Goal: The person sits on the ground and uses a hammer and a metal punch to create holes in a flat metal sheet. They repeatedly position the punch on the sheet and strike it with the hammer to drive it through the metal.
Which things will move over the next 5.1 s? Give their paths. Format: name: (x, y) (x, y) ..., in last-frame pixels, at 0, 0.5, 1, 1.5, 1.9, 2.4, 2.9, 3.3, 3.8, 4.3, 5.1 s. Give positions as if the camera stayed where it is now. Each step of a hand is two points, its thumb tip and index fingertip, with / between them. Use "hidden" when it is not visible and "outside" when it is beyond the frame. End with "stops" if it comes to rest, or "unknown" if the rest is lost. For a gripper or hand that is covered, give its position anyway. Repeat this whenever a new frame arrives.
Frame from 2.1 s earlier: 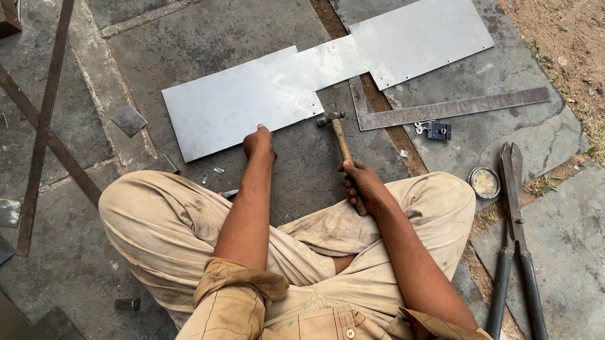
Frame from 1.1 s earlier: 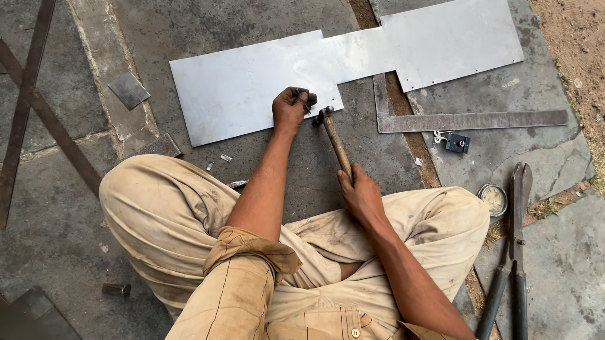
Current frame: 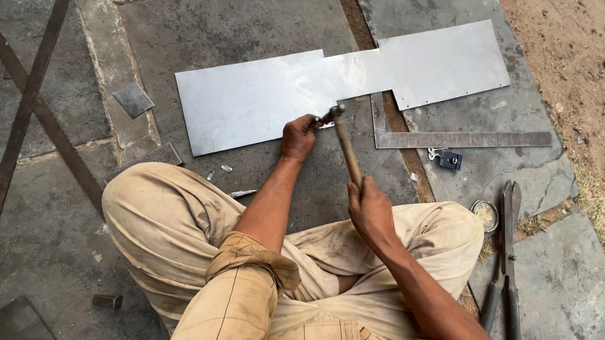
notched flat metal sheet: (357, 75) (357, 75) (357, 75) (357, 75) (358, 73) (397, 64) (429, 56) (434, 55) stops
ball-peen hammer with wooden handle: (348, 151) (341, 148) (347, 146) (347, 145) (351, 150) (362, 147) (360, 147) (357, 147) (356, 147) (356, 151) (355, 157)
steel punch: (313, 123) (315, 121) (318, 118) hidden hidden hidden hidden hidden (285, 100) (292, 95) (306, 112)
left hand: (315, 122)/(320, 120) (315, 121)/(319, 118) (315, 117)/(315, 119) (234, 75)/(229, 79) (188, 117)/(182, 126) (236, 96)/(223, 100) (284, 112)/(270, 114) (291, 113)/(279, 112) (298, 112)/(288, 112) (297, 96)/(296, 98) (310, 112)/(310, 111)
right hand: (353, 181)/(360, 186) (347, 186)/(357, 189) (346, 169)/(353, 176) (344, 161)/(341, 171) (347, 162)/(343, 171) (357, 160)/(351, 168) (358, 164)/(351, 172) (355, 164)/(348, 174) (354, 165)/(349, 174) (353, 170)/(351, 178) (354, 183)/(354, 194)

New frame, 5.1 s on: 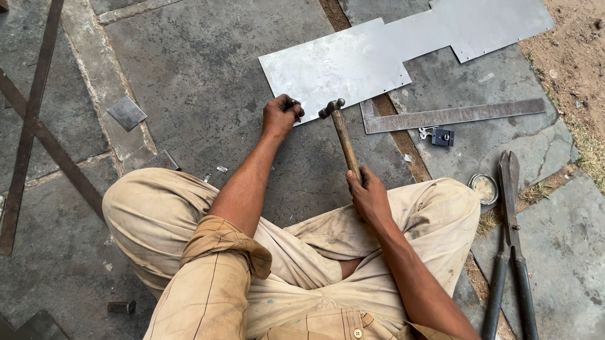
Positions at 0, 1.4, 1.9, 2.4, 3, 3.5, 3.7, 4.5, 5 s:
notched flat metal sheet: (416, 35) (416, 35) (416, 35) (419, 34) (380, 47) stops
ball-peen hammer with wooden handle: (346, 144) (341, 150) (350, 151) (360, 150) (356, 150) (351, 155) (346, 155) (349, 155) (349, 151)
steel punch: (295, 108) (298, 110) (229, 104) hidden hidden hidden hidden (293, 109) (294, 110)
left hand: (299, 107)/(299, 106) (304, 112)/(302, 113) (236, 108)/(230, 108) (278, 103)/(268, 115) (227, 134)/(219, 144) (229, 137)/(218, 150) (231, 136)/(221, 149) (297, 100)/(296, 102) (298, 107)/(297, 108)

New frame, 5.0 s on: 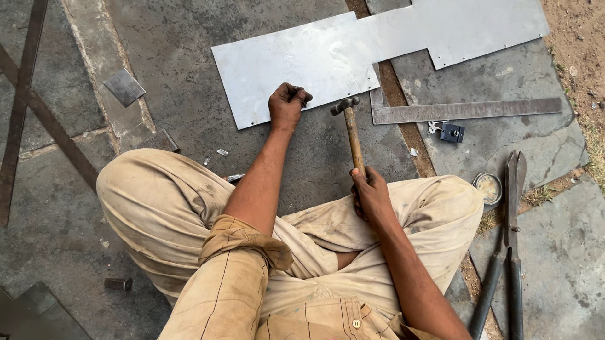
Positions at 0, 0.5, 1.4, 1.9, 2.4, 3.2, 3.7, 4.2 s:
notched flat metal sheet: (392, 34) (392, 34) (392, 34) (392, 34) (395, 33) outside outside outside
ball-peen hammer with wooden handle: (354, 142) (438, 142) (339, 171) (317, 196) (321, 200) stops
steel punch: (300, 93) (308, 100) (302, 92) (295, 71) hidden hidden hidden hidden
left hand: (304, 91)/(303, 91) (306, 103)/(312, 103) (311, 89)/(310, 91) (293, 72)/(301, 67) (233, 57)/(217, 80) outside (265, 91)/(268, 99) (243, 165)/(232, 142)
right hand: (354, 168)/(354, 178) (380, 162)/(380, 156) (344, 195)/(342, 201) (332, 217)/(336, 227) (336, 214)/(339, 229) (335, 214)/(335, 228) (339, 213)/(343, 232) (333, 218)/(338, 231)

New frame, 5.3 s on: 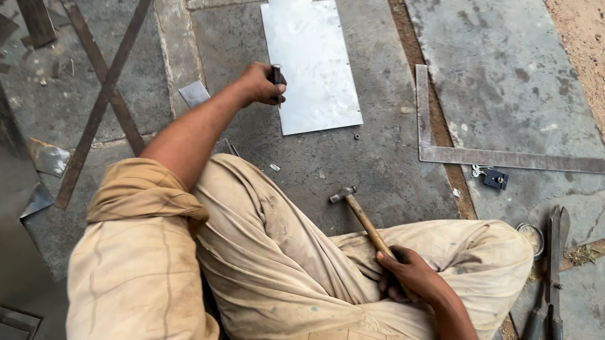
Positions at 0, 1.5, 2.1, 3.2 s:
ball-peen hammer with wooden handle: (368, 227) (383, 151) (318, 123) (350, 159)
steel punch: (277, 83) (285, 97) (290, 104) (281, 98)
left hand: (286, 89)/(282, 85) (288, 107)/(285, 103) (288, 112)/(290, 109) (287, 104)/(282, 102)
right hand: (379, 252)/(380, 264) (363, 196)/(364, 187) (329, 156)/(336, 158) (347, 193)/(352, 202)

